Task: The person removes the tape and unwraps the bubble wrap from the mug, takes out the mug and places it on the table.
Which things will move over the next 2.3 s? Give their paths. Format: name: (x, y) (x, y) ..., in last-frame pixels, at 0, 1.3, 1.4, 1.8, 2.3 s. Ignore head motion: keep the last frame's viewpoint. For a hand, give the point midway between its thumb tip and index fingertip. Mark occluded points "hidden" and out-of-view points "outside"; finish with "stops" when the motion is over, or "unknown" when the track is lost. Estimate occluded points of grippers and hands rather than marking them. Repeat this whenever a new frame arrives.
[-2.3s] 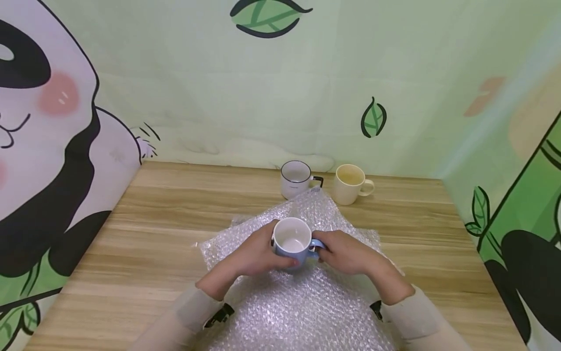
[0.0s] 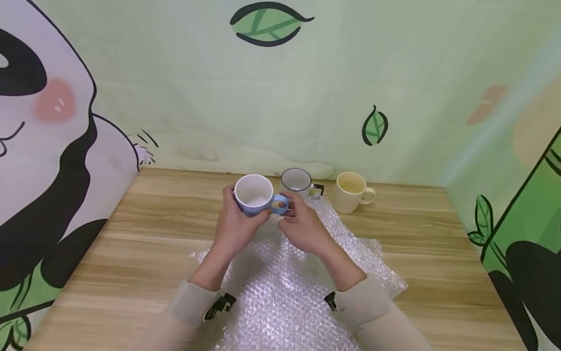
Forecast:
blue mug with white interior: (254, 197) (240, 186) stops
left hand: (254, 196) (241, 182) stops
right hand: (278, 203) (264, 191) (263, 191) (259, 193) (258, 192)

